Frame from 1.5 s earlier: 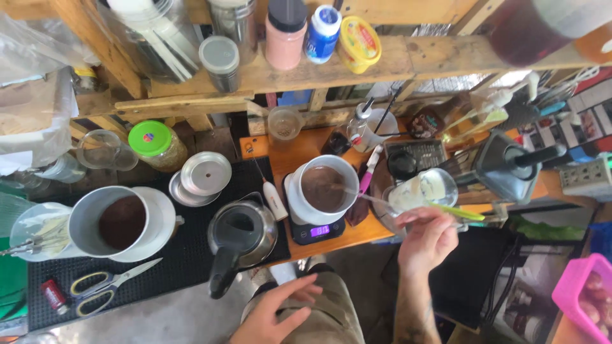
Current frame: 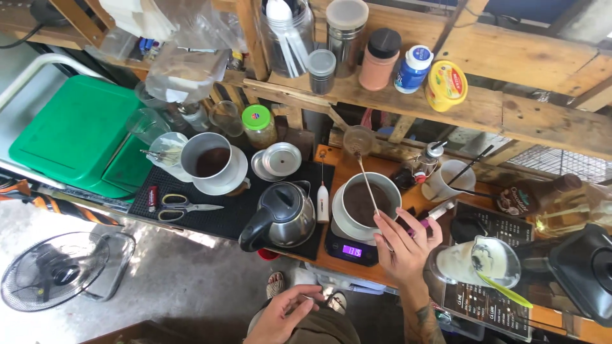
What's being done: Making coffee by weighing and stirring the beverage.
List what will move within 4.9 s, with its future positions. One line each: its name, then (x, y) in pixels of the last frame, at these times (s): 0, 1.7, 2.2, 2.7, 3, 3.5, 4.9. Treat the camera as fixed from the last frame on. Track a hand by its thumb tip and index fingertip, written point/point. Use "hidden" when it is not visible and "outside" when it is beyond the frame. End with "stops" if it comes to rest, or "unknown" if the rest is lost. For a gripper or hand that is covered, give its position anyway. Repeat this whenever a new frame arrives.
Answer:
metal phin coffee filter with cup: (367, 205) hidden hidden (393, 255) (407, 269) (506, 328) outside
long metal stirring spoon: (369, 192) hidden hidden (398, 262) (402, 277) (479, 331) outside

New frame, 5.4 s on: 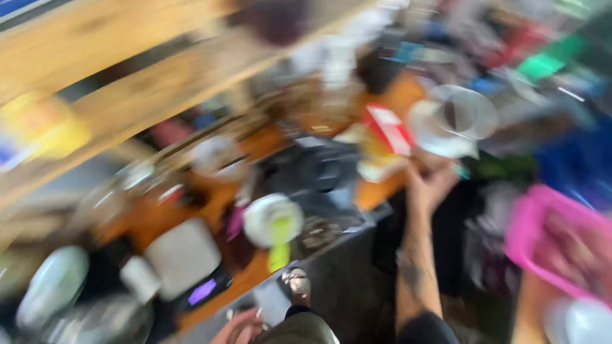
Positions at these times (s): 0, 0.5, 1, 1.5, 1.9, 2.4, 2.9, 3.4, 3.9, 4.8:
metal phin coffee filter with cup: outside outside outside outside outside (230, 246) (226, 265) (218, 267) stops
steel electric kettle with black handle: (100, 325) (100, 325) (100, 325) (100, 325) (100, 325) (100, 325) (100, 325) (100, 325) (100, 325) outside
left hand: (245, 328)/(252, 315) outside outside outside outside (261, 259)/(236, 251) (261, 273)/(223, 259) (265, 316)/(217, 290) outside outside
right hand: (409, 165)/(444, 155) (352, 300)/(353, 294) (326, 293)/(326, 287) outside (310, 327)/(311, 319) (322, 308)/(320, 301) (296, 276)/(293, 273) (293, 228)/(287, 231) (283, 268)/(297, 270) (298, 244)/(300, 260)

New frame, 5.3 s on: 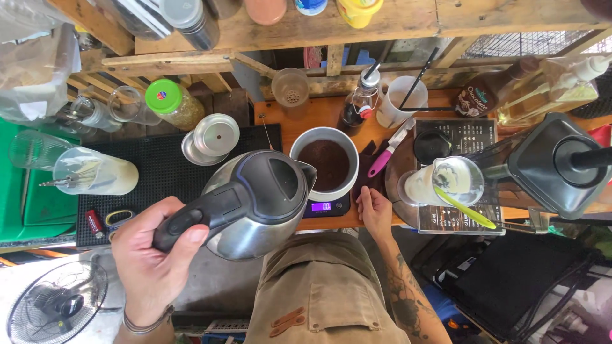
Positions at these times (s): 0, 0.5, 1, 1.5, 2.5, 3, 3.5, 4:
steel electric kettle with black handle: (256, 203) (252, 200) (246, 185) (219, 199) (225, 183) (234, 198) (223, 185) (234, 196)
left hand: (206, 225)/(189, 226) (223, 213)/(199, 210) (205, 190)/(189, 189) (179, 207)/(162, 206) (189, 187)/(173, 185) (196, 201)/(178, 199) (186, 188)/(167, 184) (199, 201)/(181, 198)

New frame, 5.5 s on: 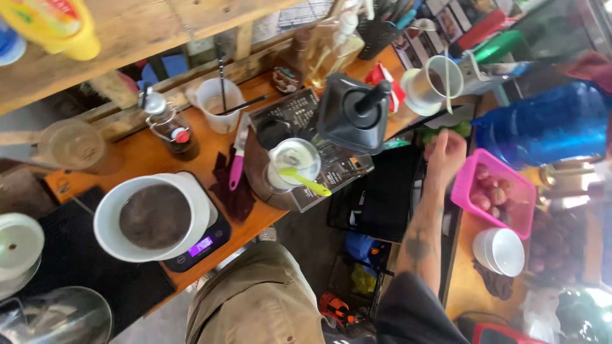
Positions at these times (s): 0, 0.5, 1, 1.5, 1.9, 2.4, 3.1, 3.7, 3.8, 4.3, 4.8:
long metal stirring spoon: (447, 84) (414, 109) (372, 140) (237, 225) (171, 246) (146, 226) (160, 233) (134, 233) (140, 224) (154, 238) (156, 226)
right hand: (442, 131)/(442, 133) (462, 91)/(451, 97) (452, 156)/(430, 151) (269, 206)/(280, 206) (204, 235)/(201, 236) (162, 221)/(164, 220) (183, 236)/(191, 232) (140, 233)/(144, 226) (146, 221)/(151, 215) (161, 230)/(166, 227) (165, 223)/(170, 220)

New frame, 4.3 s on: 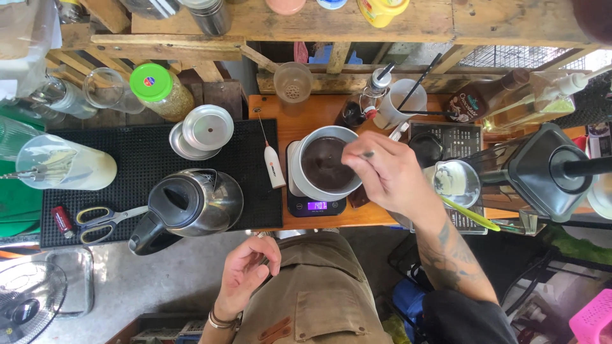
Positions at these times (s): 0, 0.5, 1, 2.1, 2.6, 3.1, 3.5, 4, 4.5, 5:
long metal stirring spoon: (348, 161) (350, 154) (345, 163) (348, 140) (337, 160) (355, 150) (329, 160) (346, 161) (322, 169) (325, 148)
left hand: (265, 271)/(273, 261) (269, 270)/(275, 260) (267, 267)/(274, 259) (279, 253)/(284, 251) (286, 230)/(292, 225) (289, 220)/(291, 195) (291, 220)/(289, 192) (294, 222)/(291, 190) stops
right hand: (349, 159)/(353, 159) (350, 155)/(355, 155) (348, 159)/(352, 162) (348, 138)/(355, 137) (336, 162)/(340, 162) (356, 148)/(362, 152) (330, 164)/(334, 162) (347, 162)/(354, 163) (331, 160)/(333, 161) (331, 147)/(330, 144)

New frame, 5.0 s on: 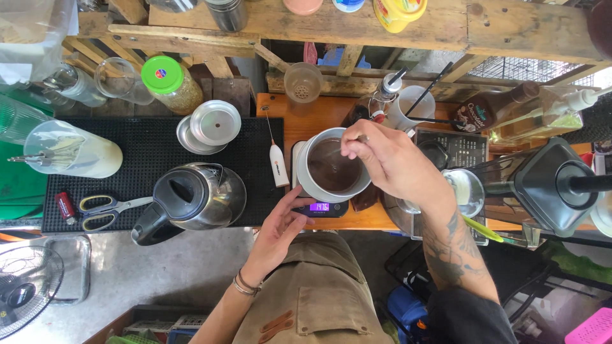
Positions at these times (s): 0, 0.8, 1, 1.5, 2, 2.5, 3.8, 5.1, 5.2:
long metal stirring spoon: (343, 147) (365, 176) (349, 181) (350, 143) (356, 174) (337, 155) (343, 138) (345, 143) (352, 145)
right hand: (350, 146)/(349, 144) (366, 174)/(375, 173) (348, 184)/(356, 178) (350, 145)/(358, 139) (369, 169)/(367, 167) (347, 154)/(344, 149) (344, 145)/(353, 135) (342, 145)/(352, 140) (350, 146)/(360, 143)

